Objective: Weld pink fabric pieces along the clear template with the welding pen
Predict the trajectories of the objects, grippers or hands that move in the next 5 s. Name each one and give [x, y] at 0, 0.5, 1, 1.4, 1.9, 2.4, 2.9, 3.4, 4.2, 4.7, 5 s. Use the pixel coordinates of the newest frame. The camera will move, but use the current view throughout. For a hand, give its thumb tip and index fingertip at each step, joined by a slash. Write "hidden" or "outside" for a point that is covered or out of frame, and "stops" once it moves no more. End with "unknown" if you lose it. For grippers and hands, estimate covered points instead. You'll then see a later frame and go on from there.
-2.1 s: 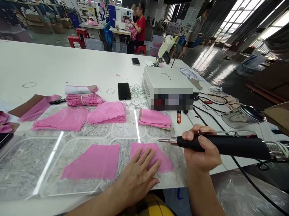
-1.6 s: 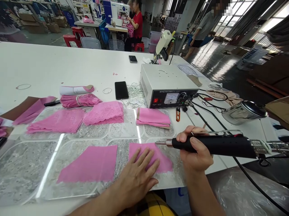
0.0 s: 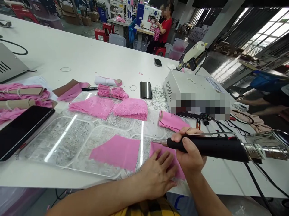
black welding pen: [208, 147] [204, 146] [220, 154] [210, 154] [209, 154] [208, 154] [210, 158] [226, 161] [228, 161] [225, 159] [242, 164]
left hand: [179, 185]/[177, 165] [179, 186]/[177, 165] [180, 199]/[179, 182] [151, 187]/[155, 180] [152, 187]/[155, 177] [152, 186]/[155, 177] [151, 187]/[156, 177] [153, 192]/[156, 181] [156, 175]/[159, 161] stops
right hand: [184, 138]/[188, 135] [181, 137]/[186, 136] [198, 145]/[202, 141] [189, 147]/[191, 142] [187, 147]/[190, 142] [185, 148]/[189, 145] [189, 155]/[190, 151] [200, 155]/[201, 149] [205, 149]/[208, 147] [201, 148]/[204, 146] [215, 151]/[218, 148]

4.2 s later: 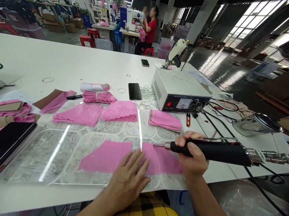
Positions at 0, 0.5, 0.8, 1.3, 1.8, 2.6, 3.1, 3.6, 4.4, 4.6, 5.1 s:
black welding pen: [210, 151] [207, 149] [224, 152] [219, 151] [238, 157] [246, 164] [247, 165] [246, 165] [265, 176] [261, 175] [285, 189]
right hand: [190, 143]/[193, 140] [186, 142]/[189, 140] [199, 143]/[202, 140] [196, 143]/[199, 140] [209, 147]/[213, 144] [217, 154]/[220, 150] [217, 154]/[220, 150] [217, 154]/[220, 151] [230, 164]/[233, 160] [228, 162]/[230, 159] [245, 174]/[248, 168]

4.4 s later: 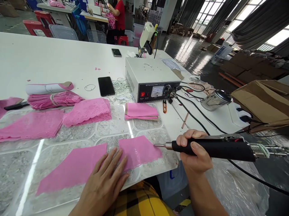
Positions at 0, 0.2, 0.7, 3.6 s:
black welding pen: [213, 148] [210, 148] [225, 155] [194, 159]
layered pink fabric piece: [139, 151] [139, 151] [139, 151] [85, 170]
layered pink fabric piece: [75, 168] [75, 168] [75, 168] [80, 176]
left hand: [125, 171]/[129, 156] [126, 171]/[129, 156] [126, 171]/[129, 157] [46, 191]/[52, 185]
right hand: [192, 143]/[194, 138] [190, 142]/[192, 138] [203, 148]/[205, 143] unknown

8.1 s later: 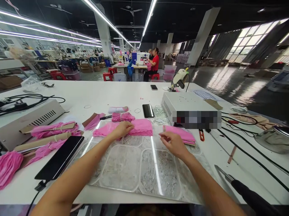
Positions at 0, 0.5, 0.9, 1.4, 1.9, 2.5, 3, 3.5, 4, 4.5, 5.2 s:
pink lace piece: hidden hidden hidden [140, 128] [134, 151] [132, 160] stops
pink lace piece: hidden hidden hidden hidden hidden hidden hidden [133, 129] [149, 120] [180, 160] [189, 166]
left hand: [135, 130]/[135, 126] [136, 130]/[136, 126] [138, 131]/[137, 127] [134, 126]/[133, 121] [116, 157]/[122, 156] [133, 134]/[131, 129] [130, 130]/[129, 126] [130, 128]/[128, 125] [153, 127]/[149, 125] [164, 162]/[164, 164] [146, 179]/[152, 162]
right hand: [161, 137]/[158, 136] [145, 129]/[145, 131] [143, 129]/[144, 126] [151, 126]/[147, 126] [145, 159]/[141, 163] [135, 132]/[134, 132] [135, 130]/[136, 134] [135, 123]/[133, 124] [154, 113]/[154, 113] [193, 161]/[195, 169] [177, 183]/[170, 171]

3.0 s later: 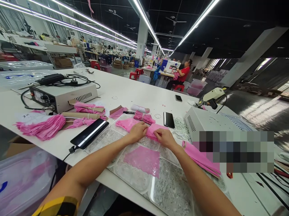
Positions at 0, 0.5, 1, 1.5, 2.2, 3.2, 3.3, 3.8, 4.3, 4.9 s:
pink lace piece: hidden [156, 130] [177, 128] [204, 184] [219, 196] [219, 196] [219, 196] [219, 196] [219, 196] hidden
plain pink fabric piece: hidden hidden hidden hidden hidden hidden hidden [200, 150] [199, 185] [198, 190]
plain pink fabric piece: hidden hidden hidden hidden hidden hidden hidden [198, 151] [198, 186] [196, 191]
left hand: [149, 130]/[149, 126] [150, 129]/[149, 125] [175, 137]/[170, 133] [179, 177]/[178, 179] [156, 185]/[166, 171] [192, 150]/[191, 146] [192, 150]/[191, 146] [195, 146]/[193, 143] [183, 181]/[183, 188] [184, 191]/[182, 199]
right hand: [155, 132]/[154, 136] [157, 126]/[154, 126] [183, 123]/[183, 123] [217, 192]/[217, 202] [192, 207]/[186, 190] [225, 172]/[218, 169] [223, 170]/[216, 166] [211, 159]/[207, 156] [221, 208]/[212, 205] [217, 214]/[208, 210]

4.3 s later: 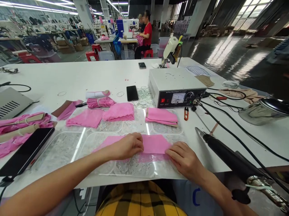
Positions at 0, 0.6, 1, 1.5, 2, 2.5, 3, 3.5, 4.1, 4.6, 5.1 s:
plain pink fabric piece: [154, 145] [154, 149] [153, 149] [154, 149] [153, 149] [156, 148] [153, 144] [153, 142] [130, 144] [115, 150] [112, 150]
plain pink fabric piece: [154, 145] [155, 150] [154, 150] [154, 149] [153, 149] hidden hidden hidden [156, 152] stops
left hand: [141, 148]/[141, 154] [142, 157]/[143, 162] [144, 161]/[143, 163] [143, 160]/[142, 163] [144, 161]/[142, 162] [153, 163]/[151, 160] [174, 161]/[170, 156] [176, 156]/[173, 154] [118, 133]/[116, 137] [99, 153]/[98, 155] [91, 157]/[92, 154]
right hand: [171, 153]/[164, 155] [169, 159]/[162, 159] [168, 158]/[162, 159] [168, 156]/[163, 158] [168, 155]/[165, 158] [170, 154]/[165, 155] [183, 156]/[179, 153] [184, 153]/[177, 151] [175, 157]/[170, 154] [137, 141]/[135, 141] [135, 136]/[132, 137]

